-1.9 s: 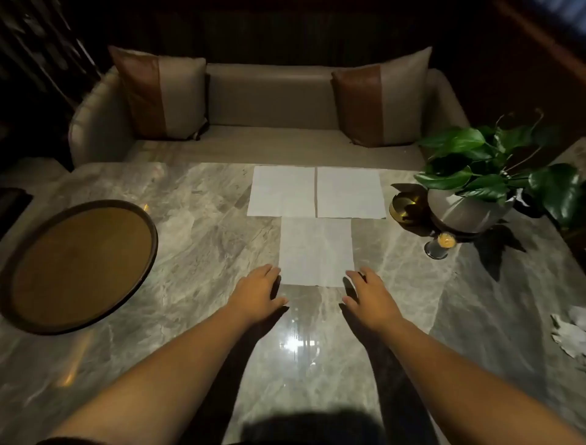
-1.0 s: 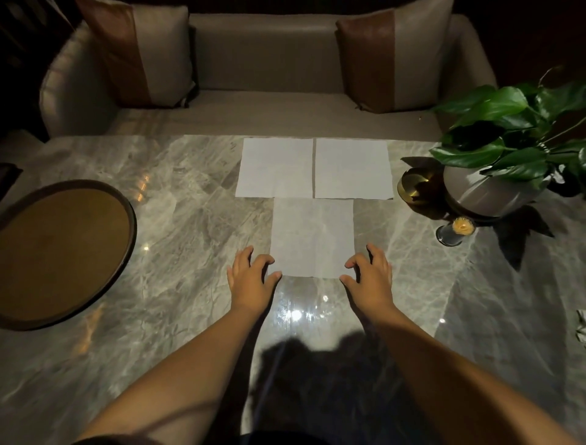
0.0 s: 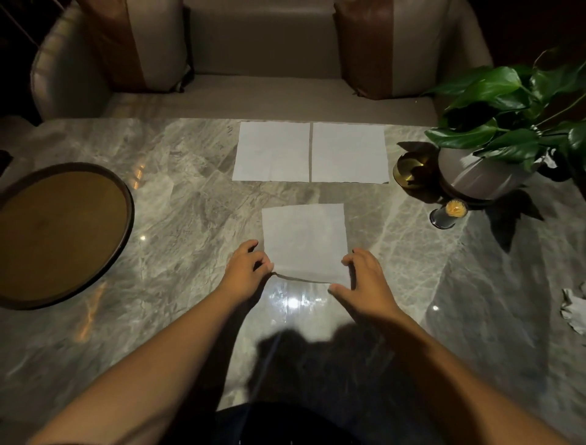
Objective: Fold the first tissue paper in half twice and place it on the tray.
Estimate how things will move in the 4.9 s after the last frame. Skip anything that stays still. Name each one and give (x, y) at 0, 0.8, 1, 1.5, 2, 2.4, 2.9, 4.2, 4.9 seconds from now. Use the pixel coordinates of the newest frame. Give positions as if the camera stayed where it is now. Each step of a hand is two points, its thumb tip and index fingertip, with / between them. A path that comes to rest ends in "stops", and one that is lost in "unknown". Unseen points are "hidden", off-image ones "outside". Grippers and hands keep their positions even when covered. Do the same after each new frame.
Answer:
white tissue paper: (306, 242) (286, 253) (282, 257) (294, 262) (304, 258) (302, 250) (303, 248) (302, 242) (298, 252)
left hand: (270, 264)/(269, 270) (261, 273)/(259, 286) (262, 276)/(259, 289) (284, 302)/(276, 249) (268, 276)/(280, 272) (269, 269)/(271, 279) (269, 258)/(267, 271) (264, 257)/(267, 269) (259, 270)/(260, 280)
right hand: (330, 285)/(341, 262) (312, 293)/(321, 263) (309, 293)/(310, 261) (327, 274)/(317, 273) (335, 271)/(330, 276) (331, 264)/(322, 266) (335, 253)/(335, 259) (340, 245)/(338, 254) (332, 248)/(330, 258)

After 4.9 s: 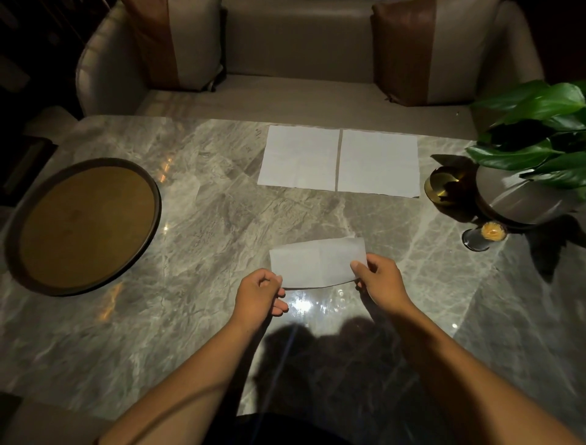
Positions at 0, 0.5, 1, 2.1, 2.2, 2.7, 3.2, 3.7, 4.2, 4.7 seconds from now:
white tissue paper: (319, 263) (313, 265) (314, 267) (316, 267) (317, 267) (314, 262) (319, 256) (324, 253) (311, 254) (300, 252)
left hand: (279, 278)/(279, 289) (273, 284)/(271, 293) (272, 276)/(262, 280) (290, 278)/(287, 247) (297, 275)/(296, 246) (301, 277)/(297, 246) (296, 265)/(297, 237) (303, 284)/(296, 252) (309, 294)/(297, 252) (310, 300)/(297, 254)
right hand: (355, 263)/(352, 273) (355, 261)/(363, 273) (360, 259)/(366, 261) (337, 267)/(345, 239) (337, 260)/(344, 238) (339, 248)/(352, 243) (351, 257)/(358, 266) (362, 251)/(367, 255) (336, 237)/(340, 243) (304, 236)/(307, 243)

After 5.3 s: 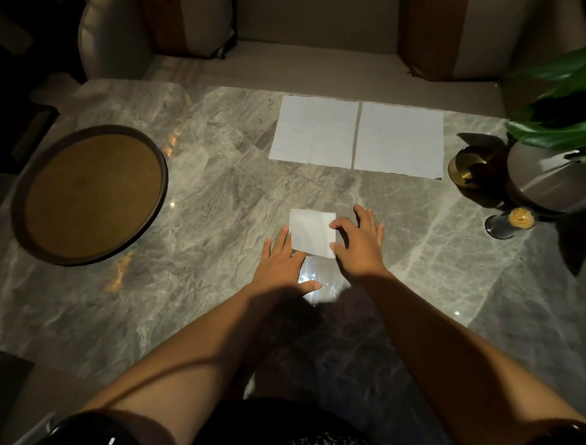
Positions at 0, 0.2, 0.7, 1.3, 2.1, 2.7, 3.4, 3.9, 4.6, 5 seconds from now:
white tissue paper: (312, 232) (313, 232) (311, 235) (311, 235) (311, 234) (307, 234) (329, 228) (337, 229) (341, 238) (337, 231)
left hand: (319, 280)/(307, 233) (318, 280)/(307, 233) (285, 241)/(281, 227) (306, 247)/(299, 211) (292, 250)/(290, 211) (293, 250)/(291, 212) (303, 210)/(284, 204) (321, 206)/(329, 211) (322, 242)/(329, 232) (311, 233)/(320, 227)
right hand: (334, 243)/(332, 227) (333, 247)/(334, 219) (328, 248)/(337, 209) (326, 247)/(331, 211) (325, 228)/(336, 205) (317, 222)/(334, 214) (336, 219)/(331, 211) (347, 218)/(337, 209) (370, 228)/(368, 229) (352, 223)/(350, 216)

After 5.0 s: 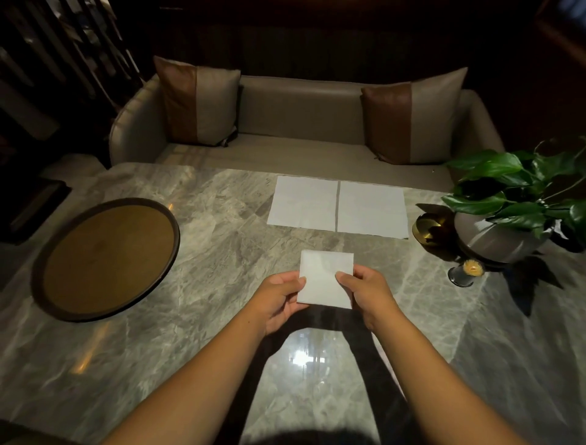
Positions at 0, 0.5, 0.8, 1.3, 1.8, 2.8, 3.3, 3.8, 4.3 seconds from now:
white tissue paper: (326, 279) (258, 266) (181, 263) (113, 264) (123, 269) (44, 249) (86, 251) (105, 250) (108, 250)
left hand: (305, 281)/(312, 276) (240, 265)/(251, 261) (166, 261)/(180, 261) (106, 261)/(114, 258) (111, 265)/(124, 263) (37, 245)/(53, 246) (79, 250)/(80, 253) (99, 247)/(91, 251) (98, 246)/(93, 249)
right hand: (337, 271)/(336, 266) (276, 260)/(271, 261) (203, 260)/(199, 265) (141, 256)/(136, 259) (152, 262)/(145, 264) (64, 244)/(64, 248) (103, 249)/(107, 257) (127, 249)/(121, 255) (128, 251)/(127, 255)

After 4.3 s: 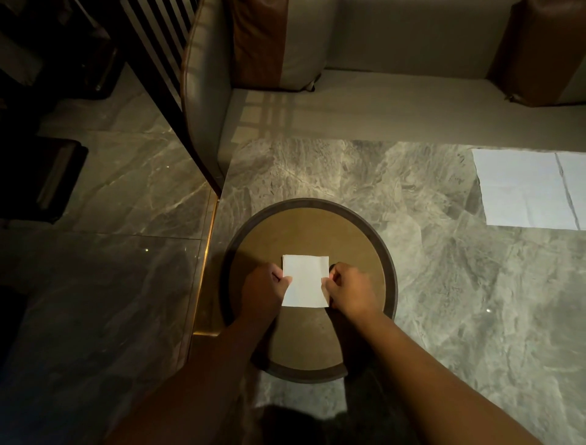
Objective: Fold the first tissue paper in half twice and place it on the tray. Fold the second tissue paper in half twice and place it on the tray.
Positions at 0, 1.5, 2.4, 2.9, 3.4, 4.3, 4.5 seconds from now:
left hand: (290, 275)/(282, 279) (291, 286)/(284, 248) (455, 297)/(433, 269) (494, 314)/(471, 286) (545, 303)/(522, 279) outside outside
right hand: (323, 276)/(329, 283) (322, 290)/(330, 251) (476, 303)/(469, 276) (539, 310)/(530, 283) outside/(578, 278) outside outside

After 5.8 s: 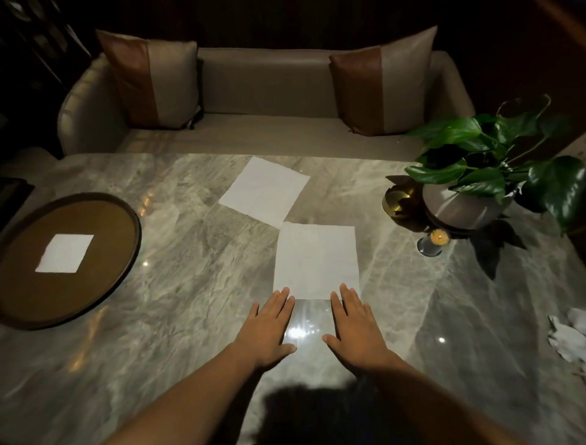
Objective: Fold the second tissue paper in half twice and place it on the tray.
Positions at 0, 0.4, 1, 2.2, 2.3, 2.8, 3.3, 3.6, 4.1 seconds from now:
white tissue paper: (317, 261) (289, 285) (284, 296) (278, 285) (278, 283) stops
left hand: (297, 344)/(291, 293) (262, 379)/(260, 324) (248, 353)/(250, 328) (238, 302)/(226, 316) (242, 295)/(240, 301) (246, 291)/(245, 274) (245, 287)/(236, 263) (246, 279)/(232, 262) (273, 288)/(276, 267)
right hand: (322, 330)/(334, 288) (294, 361)/(305, 317) (303, 336)/(305, 320) (308, 309)/(301, 305) (310, 301)/(303, 304) (312, 278)/(314, 275) (319, 276)/(324, 281) (320, 272)/(322, 261) (287, 292)/(282, 271)

